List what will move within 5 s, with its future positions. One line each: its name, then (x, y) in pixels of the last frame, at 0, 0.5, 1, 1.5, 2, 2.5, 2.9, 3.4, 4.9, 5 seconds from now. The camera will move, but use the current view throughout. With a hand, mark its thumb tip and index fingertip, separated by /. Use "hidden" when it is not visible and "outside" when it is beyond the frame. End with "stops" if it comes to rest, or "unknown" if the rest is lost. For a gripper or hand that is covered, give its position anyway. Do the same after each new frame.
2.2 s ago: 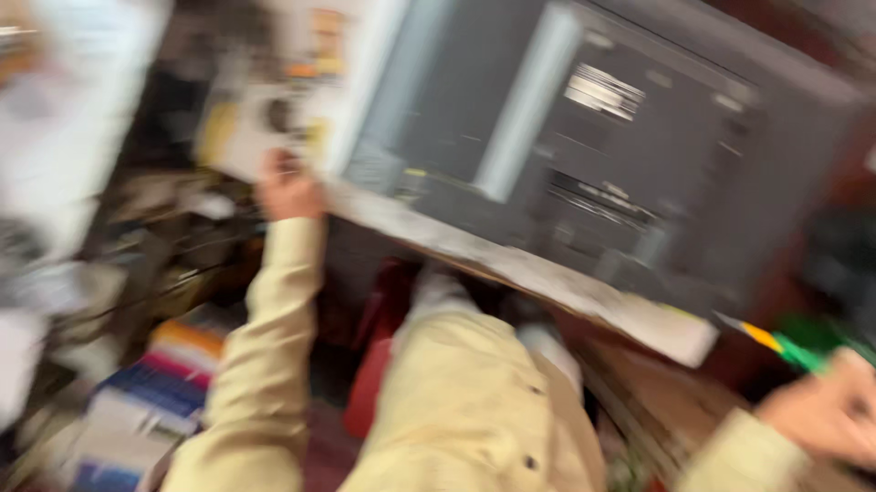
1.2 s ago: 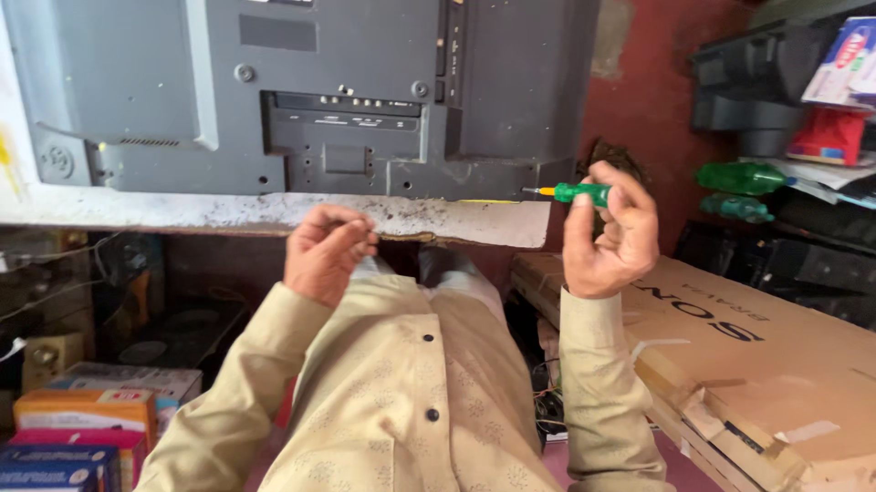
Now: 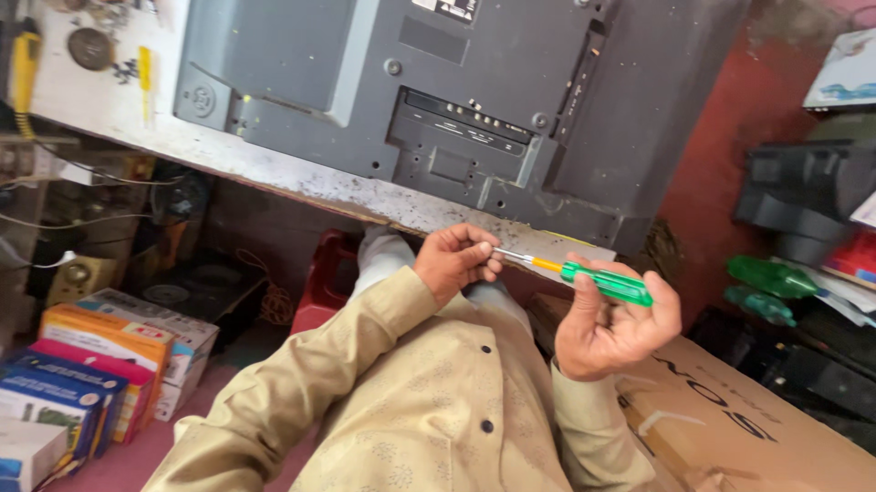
green-handled screwdriver: (575, 273) (566, 262) (546, 230) (531, 228) (537, 216) (526, 211) (543, 215) (532, 215) stops
small dark screw: (493, 249) (496, 237) (493, 201) (490, 200) (490, 201) hidden hidden hidden hidden hidden
left hand: (486, 247)/(492, 243) (485, 240)/(494, 230) (437, 240)/(439, 232) (428, 238)/(429, 232) (424, 236)/(425, 230) (410, 216)/(409, 212) (208, 152)/(206, 154) (114, 64)/(99, 58) (386, 218)/(390, 211) (386, 219)/(390, 212)
right hand: (583, 274)/(650, 275) (574, 270)/(634, 262) (550, 239)/(588, 233) (534, 237)/(557, 229) (530, 221)/(575, 209) (557, 216)/(568, 201) (566, 167)/(582, 164) (573, 217)/(588, 232) (542, 213)/(567, 227) (540, 213)/(573, 236)

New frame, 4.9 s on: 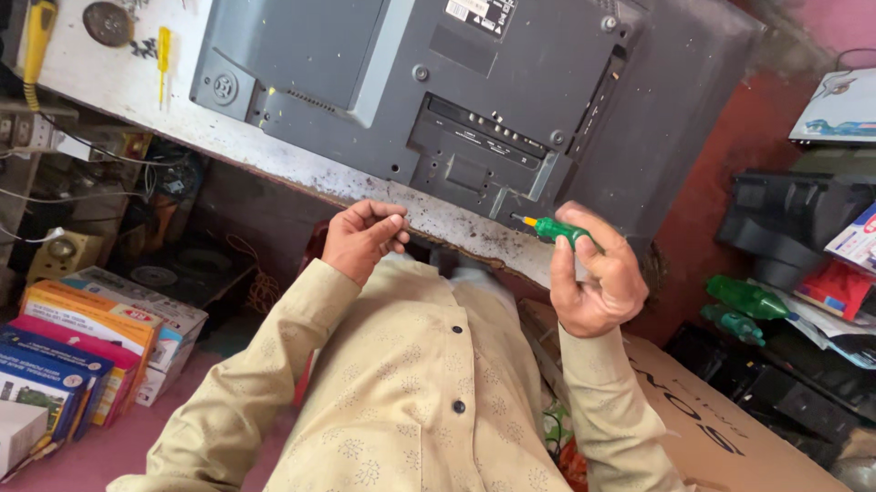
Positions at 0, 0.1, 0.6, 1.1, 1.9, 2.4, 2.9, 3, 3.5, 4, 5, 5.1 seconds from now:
green-handled screwdriver: (550, 228) (548, 233) (547, 226) (544, 228) (543, 234) (546, 226) (553, 223) (560, 232) (499, 229) (477, 214) (390, 180) (387, 179)
small dark screw: hidden hidden hidden hidden hidden hidden hidden hidden (436, 220) (427, 218) (341, 165) (341, 163)
left hand: (396, 219)/(400, 213) (397, 221)/(401, 214) (396, 227)/(401, 222) (405, 229)/(409, 223) (410, 230)/(413, 225) (413, 236)/(417, 229) (424, 239)/(428, 231) (434, 237)/(438, 229) (428, 221)/(433, 213) (417, 219)/(423, 212) (351, 207)/(356, 203) (349, 206)/(354, 202)
right hand: (559, 233)/(583, 249) (557, 232)/(588, 258) (558, 228)/(577, 242) (549, 245)/(577, 260) (555, 239)/(581, 264) (557, 241)/(580, 252) (549, 221)/(605, 219) (558, 230)/(621, 235) (508, 230)/(573, 218) (485, 215)/(541, 185) (409, 184)/(401, 167) (408, 184)/(400, 167)

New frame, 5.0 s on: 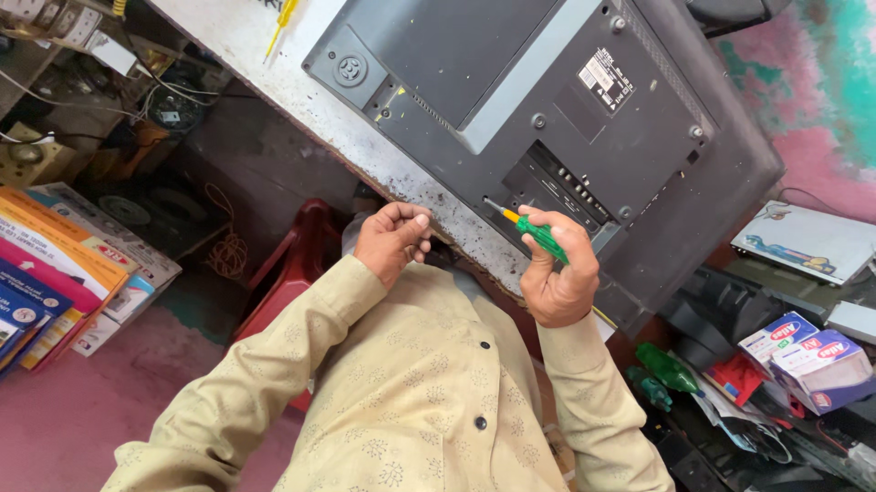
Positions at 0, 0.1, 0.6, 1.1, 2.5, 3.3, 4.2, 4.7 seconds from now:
left hand: (423, 218)/(425, 215) (422, 217)/(424, 214) (420, 214)/(422, 211) (275, 77)/(272, 75) (285, 59)/(275, 60) (498, 203)/(521, 209) (509, 202)/(519, 212) (507, 197)/(514, 214)
right hand: (533, 231)/(558, 226) (531, 231)/(556, 225) (509, 217)/(542, 203) (527, 237)/(554, 239) (530, 229)/(559, 233) (531, 222)/(564, 228) (549, 247)/(543, 212) (544, 238)/(582, 232)

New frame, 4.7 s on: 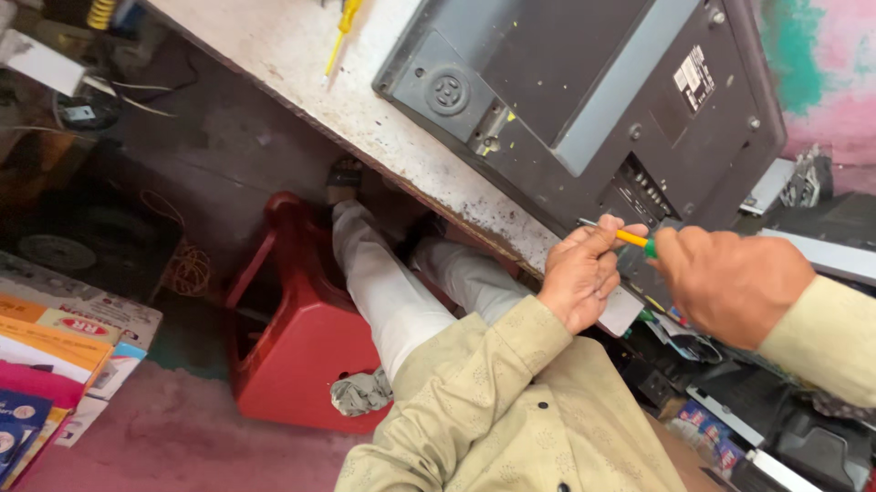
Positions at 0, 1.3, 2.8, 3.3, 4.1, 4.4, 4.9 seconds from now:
green-handled screwdriver: (646, 245) (627, 245) (622, 244) (673, 317) (661, 358) (661, 362) (718, 357)
small dark screw: hidden hidden hidden hidden (583, 290) (569, 298) (595, 305)
left hand: (605, 217)/(613, 234) (593, 213)/(606, 227) (549, 252)/(548, 254) (468, 248)/(478, 240) (579, 287)/(583, 284) (566, 297)/(569, 292) (589, 302)/(594, 299)
right hand: (660, 262)/(695, 252) (642, 272)/(670, 251) (634, 248)/(642, 265) (674, 334)/(672, 304) (662, 375)/(662, 345) (663, 377)/(660, 348) (726, 378)/(755, 351)

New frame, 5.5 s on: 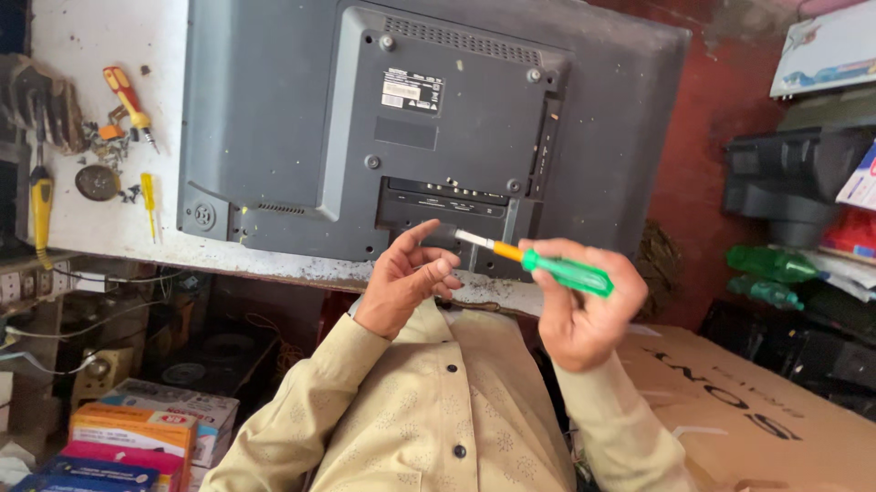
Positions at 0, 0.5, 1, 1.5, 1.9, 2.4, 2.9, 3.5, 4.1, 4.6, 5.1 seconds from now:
green-handled screwdriver: (531, 260) (483, 189) (471, 172) (470, 176) (488, 174) (456, 183) (456, 174) (488, 167) (508, 161) (513, 124) (492, 130)
small dark screw: (453, 232) (439, 178) (441, 172) (437, 175) (435, 177) hidden hidden hidden hidden hidden hidden
left hand: (441, 265)/(437, 228) (374, 268)/(379, 253) (360, 266)/(366, 253) (212, 244)/(216, 244) (89, 202)/(80, 199) (92, 185)/(87, 175) (120, 180)/(117, 193) (150, 189)/(150, 193) (289, 183)/(293, 172) (342, 191)/(345, 179) (358, 186)/(357, 174)
right hand: (540, 268)/(594, 249) (487, 196)/(504, 172) (483, 184)/(492, 133) (498, 169)/(518, 174) (517, 168)/(548, 181) (474, 176)/(508, 190) (459, 194)/(482, 198) (471, 202)/(502, 198) (497, 186)/(526, 167) (474, 161)/(521, 139) (470, 170)/(509, 148)

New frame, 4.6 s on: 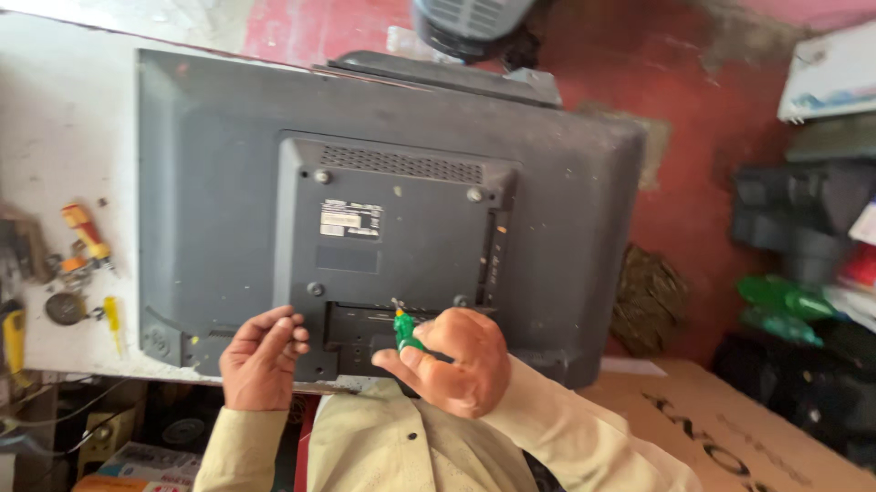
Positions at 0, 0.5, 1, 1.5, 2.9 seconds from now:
green-handled screwdriver: (404, 327) (385, 329) (424, 302) (560, 213) (554, 292)
left hand: (283, 324)/(287, 310) (299, 317)/(299, 304) (331, 319)/(338, 311) (340, 315)/(349, 307) (466, 277)/(470, 272)
right hand: (367, 363)/(403, 354) (367, 365)/(392, 363) (423, 314)/(451, 301) (555, 224)/(616, 216) (558, 300)/(631, 292)

